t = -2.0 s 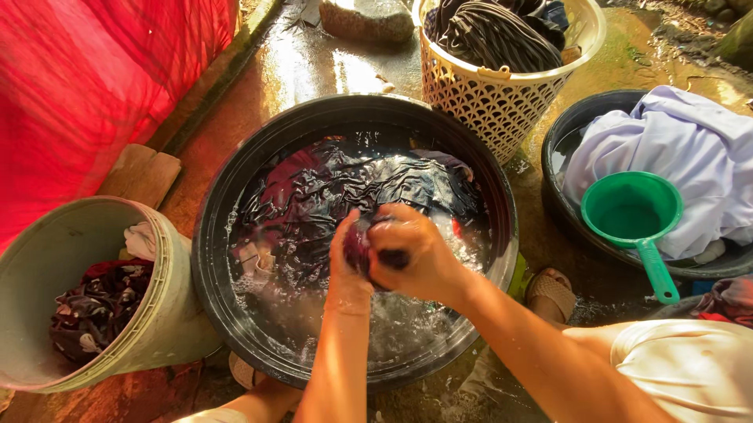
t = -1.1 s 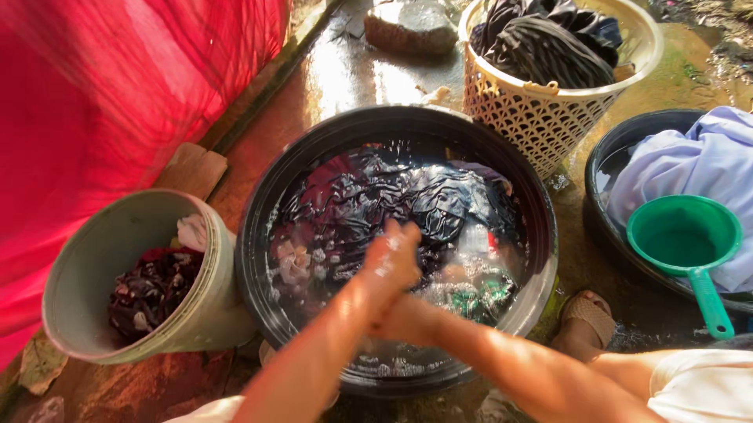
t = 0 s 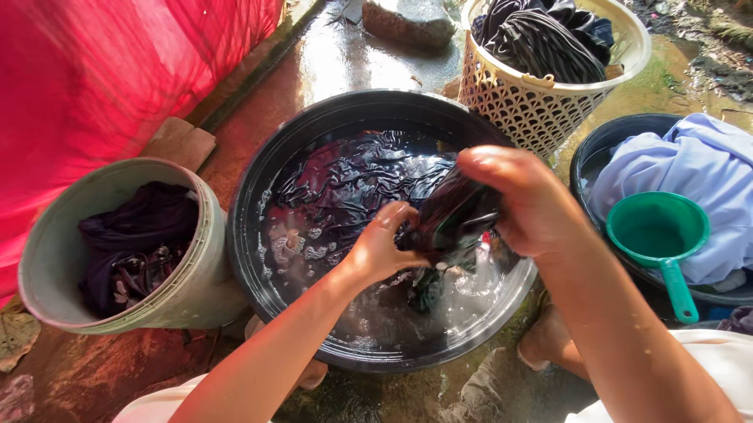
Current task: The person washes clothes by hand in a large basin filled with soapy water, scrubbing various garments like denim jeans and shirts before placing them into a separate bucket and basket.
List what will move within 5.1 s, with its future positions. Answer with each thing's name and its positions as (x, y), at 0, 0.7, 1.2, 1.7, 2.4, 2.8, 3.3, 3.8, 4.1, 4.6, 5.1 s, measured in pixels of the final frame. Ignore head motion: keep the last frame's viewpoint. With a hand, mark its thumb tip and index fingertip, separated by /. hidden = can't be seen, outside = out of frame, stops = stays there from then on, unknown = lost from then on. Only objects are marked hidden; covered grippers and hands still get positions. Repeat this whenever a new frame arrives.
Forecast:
dark green patterned garment: (447, 226) (454, 271) (433, 262) (418, 242) (404, 214) (396, 222) (397, 229) (429, 256) (438, 285) (277, 220) (170, 243)
left hand: (431, 263)/(421, 228) (429, 316)/(434, 294) (441, 321)/(421, 265) (403, 252)/(398, 208) (347, 259)/(380, 222) (365, 204)/(377, 191) (348, 212)/(369, 208) (445, 249)/(441, 253) (436, 295)/(435, 280) (282, 200)/(272, 175) (295, 233)/(284, 206)
right hand: (479, 163)/(467, 173) (465, 304)/(451, 295) (431, 249)/(416, 233) (462, 286)/(462, 216) (426, 208)/(413, 191) (460, 268)/(415, 236) (413, 242)/(416, 228) (397, 337)/(403, 333) (387, 351)/(383, 347) (409, 299)/(380, 278) (429, 279)/(425, 269)

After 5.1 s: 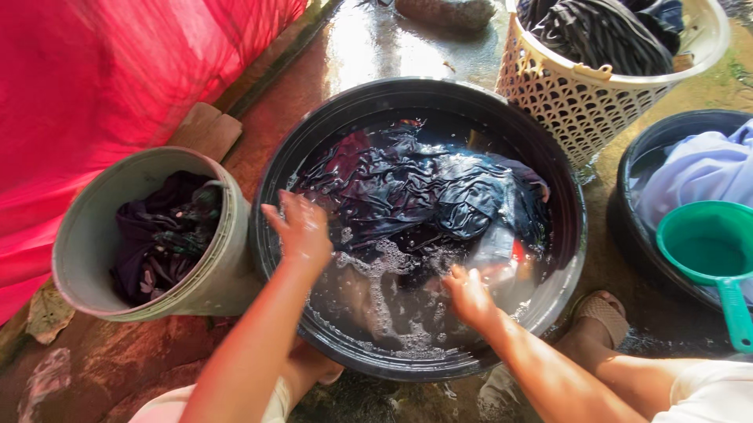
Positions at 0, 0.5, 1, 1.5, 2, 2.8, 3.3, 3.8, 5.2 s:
black garment: (386, 190) (386, 190) (441, 209) (389, 184) (377, 195) (461, 151) (434, 116) (432, 234) (460, 86)
left hand: (318, 227)/(307, 199) (434, 312)/(439, 302) (438, 213)/(446, 199) (396, 101)/(375, 64) (335, 96)/(310, 69) (395, 179)/(377, 158) outside (376, 232)/(383, 200) (350, 71)/(347, 15)
right hand: (453, 281)/(450, 271) (451, 332)/(449, 333) (469, 246)/(493, 209) (436, 240)/(429, 215) (408, 235)/(406, 221) (540, 29)/(528, 51) outside (486, 235)/(473, 202) outside

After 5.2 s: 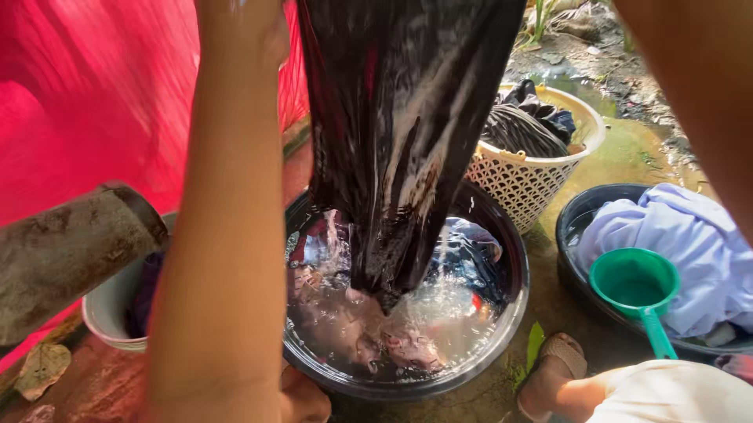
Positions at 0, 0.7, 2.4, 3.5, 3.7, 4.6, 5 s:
black garment: (394, 135) (398, 270) (466, 192) (381, 237) (373, 237) (397, 244) (359, 240)
left hand: (310, 125)/(307, 86) (354, 220)/(350, 188) (375, 255)/(369, 234) (327, 269)/(361, 247) (295, 251)/(334, 213) (349, 222)/(371, 224) (405, 194)/(401, 208)
right hand: (453, 58)/(436, 33) (435, 256)/(433, 241) (508, 111)/(510, 80) (406, 231)/(397, 219) (420, 238)/(402, 231) (428, 240)/(428, 221) (386, 299)/(377, 278)

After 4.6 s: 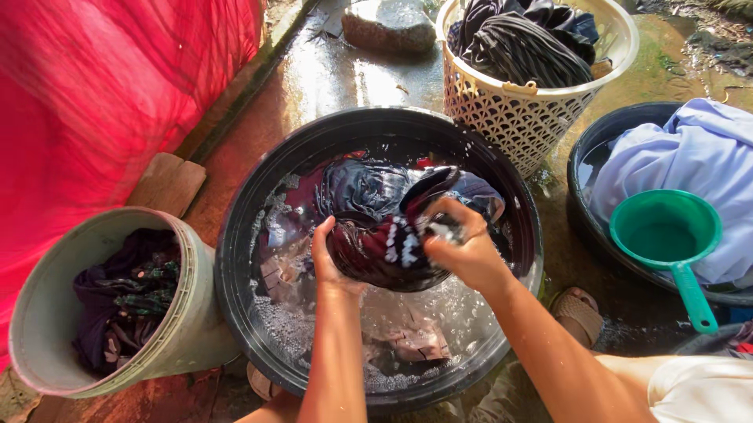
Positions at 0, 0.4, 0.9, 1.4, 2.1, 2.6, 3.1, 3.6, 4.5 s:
black garment: (388, 244) (339, 260) (397, 257) (328, 230) (347, 242) (391, 301) (386, 319) (422, 245) (102, 316)
left hand: (328, 222)/(355, 220) (391, 187)/(388, 204) (415, 226)/(403, 211) (250, 228)/(243, 205) (354, 202)/(364, 208) (421, 275)/(417, 264) (401, 299)/(397, 296) (372, 219)/(397, 231) (393, 340)/(386, 313)
right hand: (426, 241)/(423, 217) (378, 342)/(363, 319) (366, 316)/(357, 309) (370, 292)/(344, 312) (386, 327)/(361, 303) (378, 403)/(369, 396) (368, 369)/(359, 357) (478, 221)/(463, 228) (418, 336)/(418, 311)

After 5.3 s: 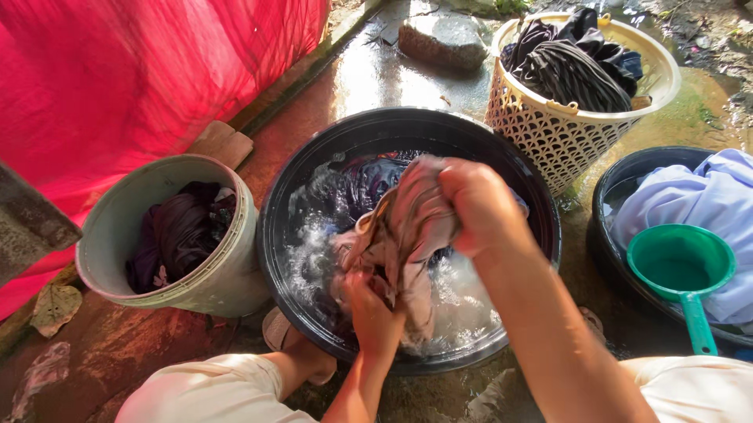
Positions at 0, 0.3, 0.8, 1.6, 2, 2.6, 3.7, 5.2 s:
tan patterned shorts: (400, 241) (438, 229) (424, 279) (417, 254) (423, 215) (441, 201) (424, 229) (438, 288)
left hand: (402, 289)/(366, 268) (328, 236)/(334, 226) (403, 314)/(406, 298) (459, 195)/(453, 182) (453, 334)/(401, 249) (389, 178)/(380, 178) (363, 255)/(382, 224) (474, 291)/(463, 283)
right hand: (440, 187)/(419, 182) (538, 129)/(521, 118) (458, 260)/(461, 253) (423, 199)/(421, 185) (421, 133)/(413, 121) (537, 227)/(523, 233) (483, 205)/(479, 198) (402, 357)/(391, 355)

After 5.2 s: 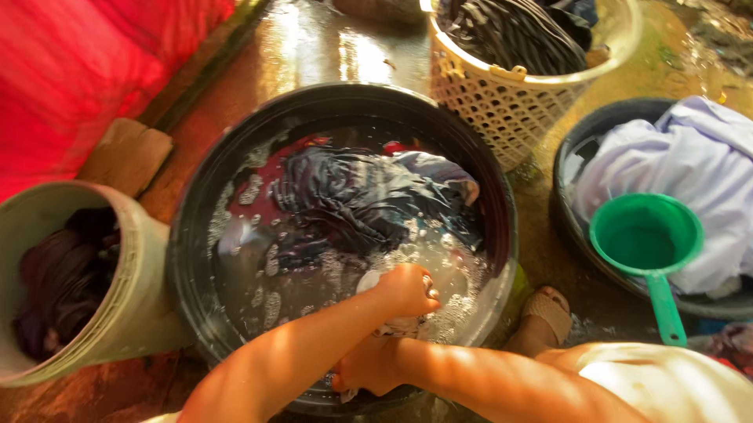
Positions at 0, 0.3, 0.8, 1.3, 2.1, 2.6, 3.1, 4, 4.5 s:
tan patterned shorts: (394, 305) (397, 325) (388, 310) (499, 37) (578, 43) stops
dark navy garment: (359, 200) (359, 200) (359, 200) (359, 200) (359, 200) (308, 285) outside (339, 348) (286, 390)
left hand: (435, 304)/(423, 294) (435, 300)/(424, 286) (423, 297)/(402, 267) (552, 108)/outside (373, 264)/(366, 227) (339, 361)/(337, 347) (259, 277)/(229, 273) (374, 363)/(357, 333) (380, 331)/(368, 296)
right hand: (359, 392)/(346, 391) (352, 400)/(344, 394) (377, 389)/(362, 391) (434, 151)/(424, 135) (420, 244)/(423, 200) (392, 356)/(394, 332) (399, 239)/(420, 191) (408, 342)/(398, 327) (363, 303)/(323, 183)

